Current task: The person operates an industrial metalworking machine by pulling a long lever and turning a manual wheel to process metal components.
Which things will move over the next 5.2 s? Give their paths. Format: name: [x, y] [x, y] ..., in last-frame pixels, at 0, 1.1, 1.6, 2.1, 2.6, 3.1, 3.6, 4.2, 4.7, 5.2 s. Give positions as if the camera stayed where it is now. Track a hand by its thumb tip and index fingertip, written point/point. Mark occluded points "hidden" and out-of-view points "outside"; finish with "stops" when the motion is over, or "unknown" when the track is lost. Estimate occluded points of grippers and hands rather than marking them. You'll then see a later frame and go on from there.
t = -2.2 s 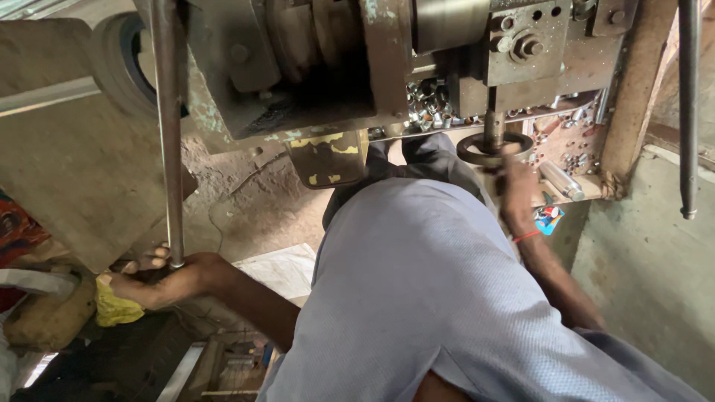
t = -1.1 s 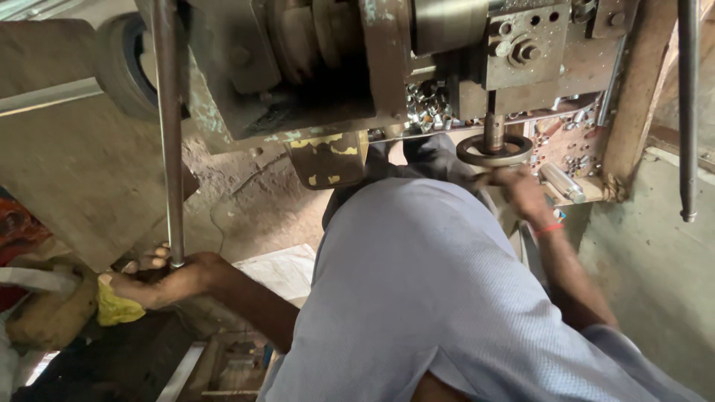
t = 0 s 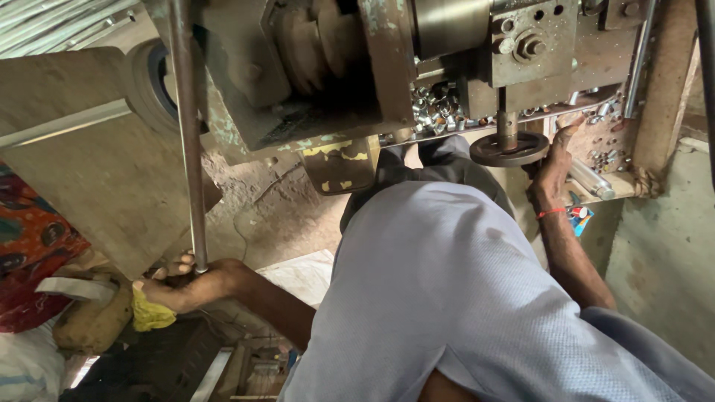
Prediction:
long steel lever: [190, 136] [195, 137] [192, 137] [190, 137] [190, 136] [191, 137] [191, 139] [210, 144] [192, 138] [193, 141]
left hand: [140, 290]/[162, 274] [174, 283]/[165, 278] [145, 288]/[153, 265] [144, 285]/[162, 269] [141, 285]/[165, 269] [145, 289]/[166, 269] [148, 286]/[163, 267] [195, 275]/[180, 277] [137, 290]/[160, 270] [149, 294]/[170, 273]
right hand: [587, 110]/[535, 140] [487, 150]/[478, 144] [506, 154]/[501, 147] [571, 125]/[529, 142] [587, 116]/[534, 140] [587, 108]/[530, 141] [486, 142]/[482, 137] [506, 147]/[501, 144] [505, 167]/[495, 171] [543, 138]/[517, 142]

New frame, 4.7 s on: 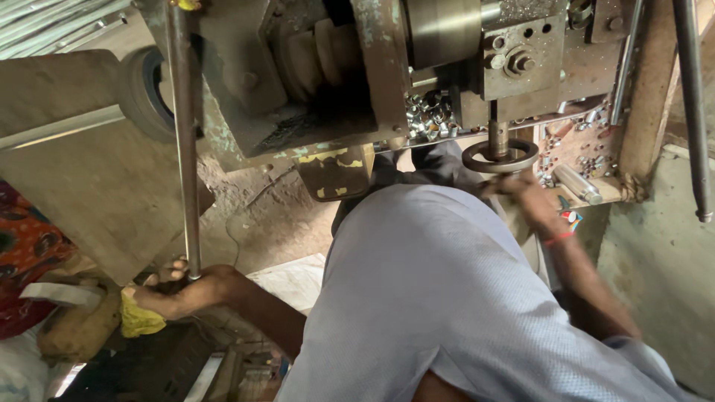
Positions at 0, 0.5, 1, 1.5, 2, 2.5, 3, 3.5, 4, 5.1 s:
left hand: [129, 298]/[152, 278] [141, 302]/[162, 280] [135, 301]/[150, 276] [135, 299]/[154, 277] [152, 302]/[135, 279] [150, 298]/[142, 277] [141, 301]/[160, 280] [148, 304]/[162, 279] [138, 297]/[158, 277] [148, 300]/[135, 279]
right hand: [496, 175]/[486, 179] [532, 147]/[507, 150] [570, 133]/[531, 170] [516, 148]/[500, 160] [486, 197]/[463, 176] [468, 174]/[464, 176] [508, 148]/[488, 155] [570, 126]/[525, 156] [457, 165]/[460, 161] [493, 155]/[489, 156]

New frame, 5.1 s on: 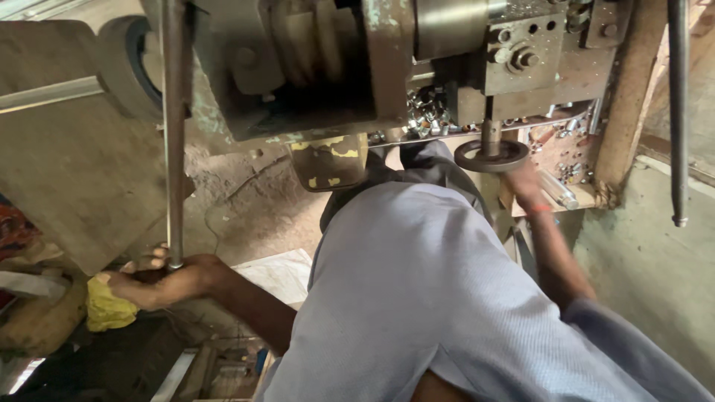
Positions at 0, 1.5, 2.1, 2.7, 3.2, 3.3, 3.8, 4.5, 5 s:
left hand: [120, 288]/[106, 266] [142, 262]/[111, 273] [118, 287]/[120, 271] [126, 281]/[132, 265] [118, 290]/[120, 267] [117, 294]/[117, 262] [123, 284]/[123, 265] [127, 283]/[102, 267] [116, 290]/[135, 266]
right hand: [483, 155]/[479, 155] [505, 158]/[495, 160] [454, 171]/[456, 161] [528, 142]/[494, 156] [558, 127]/[513, 156] [565, 127]/[516, 155] [493, 149]/[488, 145] [462, 171]/[452, 171] [500, 149]/[478, 161]

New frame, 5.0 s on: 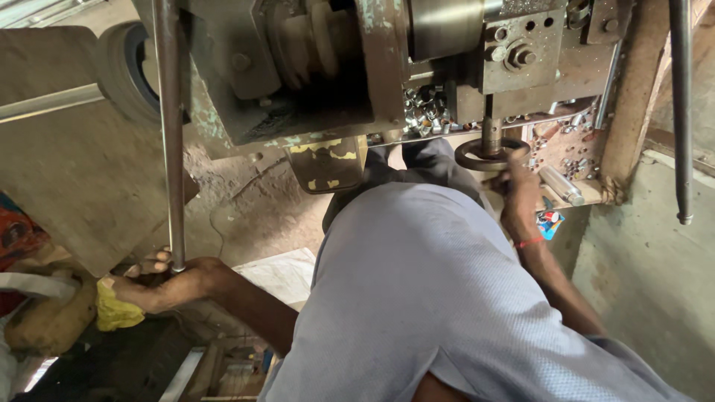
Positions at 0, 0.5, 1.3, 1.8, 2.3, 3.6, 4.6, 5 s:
left hand: [121, 293]/[139, 269] [123, 296]/[135, 268] [133, 294]/[114, 269] [134, 292]/[130, 273] [124, 294]/[139, 268] [145, 281]/[117, 280] [140, 269]/[115, 273] [131, 295]/[137, 266]
right hand: [502, 146]/[480, 159] [560, 123]/[507, 150] [485, 180]/[468, 182] [455, 165]/[460, 173] [488, 148]/[478, 169] [494, 167]/[484, 176] [469, 161]/[466, 164] [562, 124]/[511, 141]

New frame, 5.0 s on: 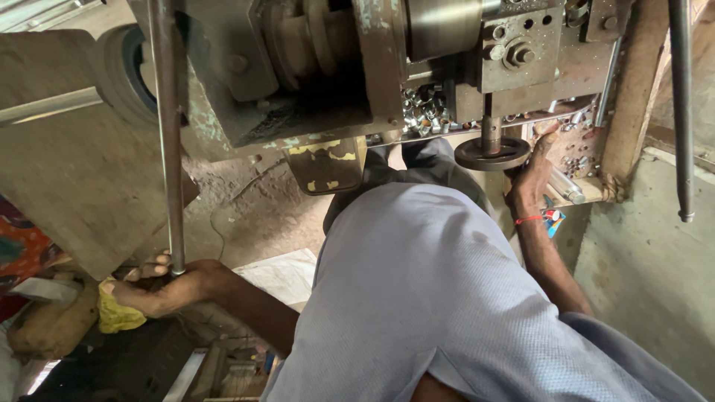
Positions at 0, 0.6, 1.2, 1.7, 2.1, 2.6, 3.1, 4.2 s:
left hand: [131, 298]/[137, 270] [144, 271]/[108, 278] [162, 256]/[132, 279] [150, 274]/[115, 279] [137, 301]/[119, 270] [141, 280]/[128, 274] [123, 295]/[127, 268] [118, 299]/[130, 271]
right hand: [562, 122]/[510, 139] [452, 160]/[453, 165] [469, 146]/[456, 139] [486, 149]/[482, 141] [553, 132]/[506, 141] [566, 122]/[507, 139] [478, 149]/[473, 153] [467, 162]/[464, 172]

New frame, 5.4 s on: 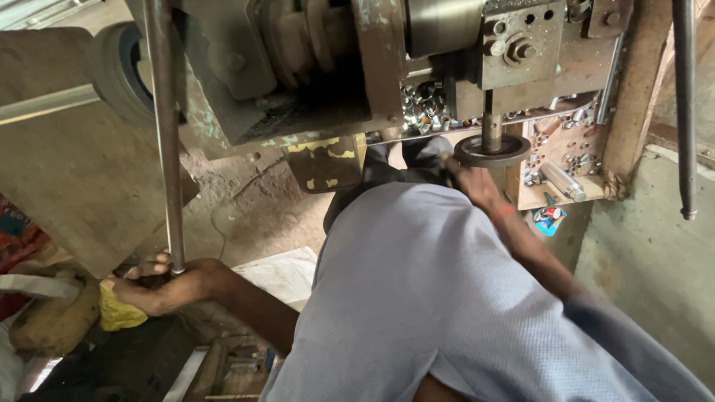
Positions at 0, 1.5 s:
left hand: [134, 284]/[124, 270] [106, 291]/[142, 277]
right hand: [452, 164]/[444, 150] [554, 128]/[508, 138]

